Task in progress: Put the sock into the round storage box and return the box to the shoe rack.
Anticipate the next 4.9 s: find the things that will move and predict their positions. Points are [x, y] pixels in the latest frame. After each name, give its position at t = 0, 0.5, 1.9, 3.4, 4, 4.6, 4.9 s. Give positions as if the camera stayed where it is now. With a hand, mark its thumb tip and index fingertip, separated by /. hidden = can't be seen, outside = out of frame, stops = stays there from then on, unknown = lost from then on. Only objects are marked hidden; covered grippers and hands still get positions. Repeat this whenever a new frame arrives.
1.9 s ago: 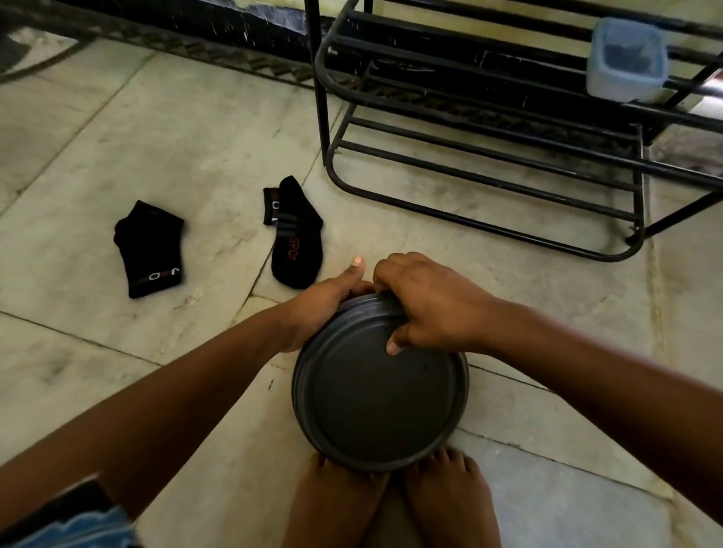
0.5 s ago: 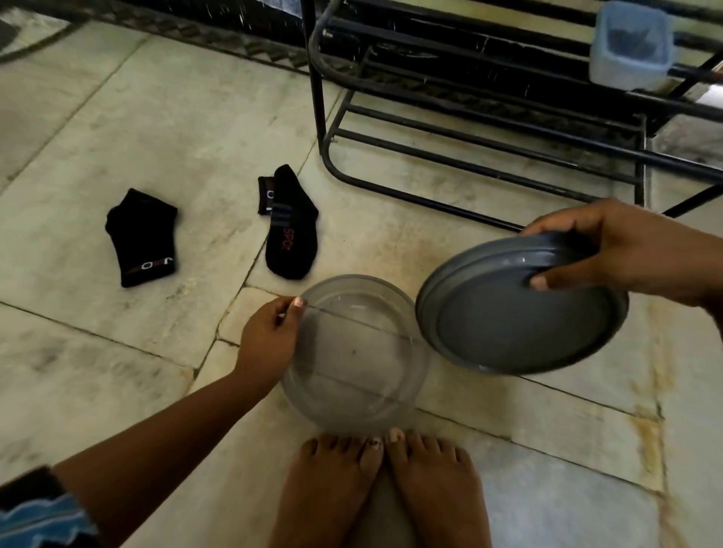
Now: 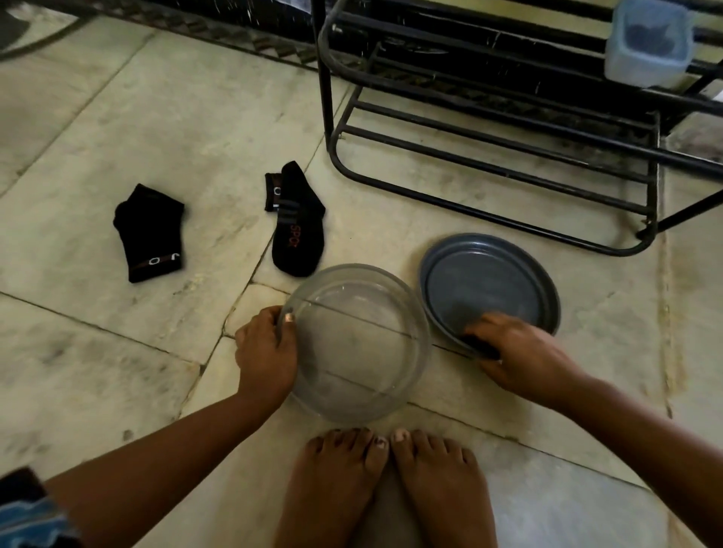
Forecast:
black ankle sock: [297, 220] [296, 219] [364, 281] [362, 312] [351, 316] [363, 315] [363, 315]
black ankle sock: [150, 233] [150, 233] [150, 233] [150, 233] [147, 229] [246, 267] [307, 270]
left hand: [363, 457]/[364, 437] [283, 274]/[300, 243] [299, 255]/[311, 248] [340, 349]/[353, 293] [182, 295]/[171, 258] [229, 253]/[246, 249] [343, 416]/[362, 423]
right hand: [471, 351]/[453, 332] [444, 321]/[442, 313] [419, 271]/[411, 263] [384, 341]/[370, 301] [360, 327]/[359, 319] [353, 304]/[350, 278] [339, 297]/[327, 258]

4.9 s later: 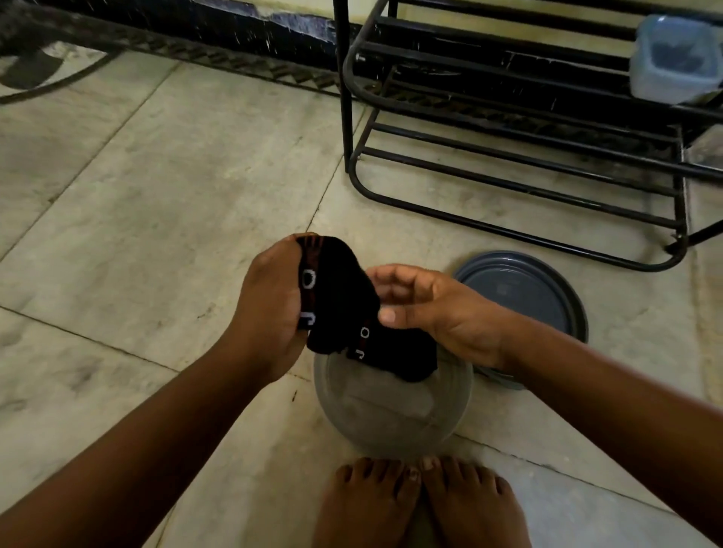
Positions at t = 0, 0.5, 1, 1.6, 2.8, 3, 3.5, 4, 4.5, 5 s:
round dark grey lid: [520, 311] [520, 311] [520, 311] [520, 311] [520, 311] [520, 311] [520, 311] [524, 302] [442, 291] [422, 348]
round clear plastic storage box: [393, 382] [393, 382] [393, 382] [393, 382] [393, 382] [393, 382] [393, 382] [393, 378] [403, 368] hidden
black ankle sock: [336, 294] [358, 331] [362, 341] [409, 348] [401, 405] [398, 410] [412, 409] [412, 409] [412, 409] hidden
left hand: [374, 444]/[393, 451] [378, 458]/[380, 446] [400, 493]/[398, 486] [400, 331]/[398, 316] [374, 402]/[390, 366] [381, 397]/[374, 375] [363, 352]/[361, 324] [319, 335]/[321, 315] [331, 333]/[333, 313] [369, 331]/[347, 314]
right hand: [374, 324]/[358, 283] [383, 320]/[391, 322] [456, 335]/[438, 338] [403, 368]/[375, 330] [413, 415]/[401, 376] [417, 413]/[398, 387] [452, 319]/[445, 319] [476, 331]/[470, 315] [456, 441]/[450, 440] [470, 303]/[465, 306]

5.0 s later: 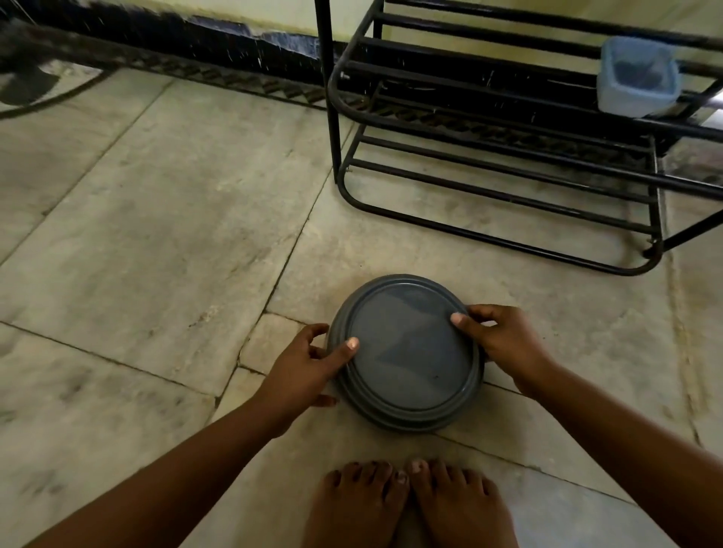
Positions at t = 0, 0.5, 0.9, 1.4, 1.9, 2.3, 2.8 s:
round dark grey lid: [407, 351] [403, 352] [400, 352] [402, 352] [405, 350] [412, 327] [421, 162]
left hand: [355, 335]/[335, 320] [354, 343]/[342, 338] [351, 351]/[337, 337] [351, 347]/[323, 338] [385, 393]/[371, 411] [368, 357]/[360, 376] [386, 188]/[374, 207]
right hand: [453, 307]/[449, 310] [436, 314]/[452, 316] [432, 326]/[452, 297] [431, 329]/[468, 301] [424, 402]/[427, 405] [441, 373]/[437, 383] [442, 198]/[442, 208]

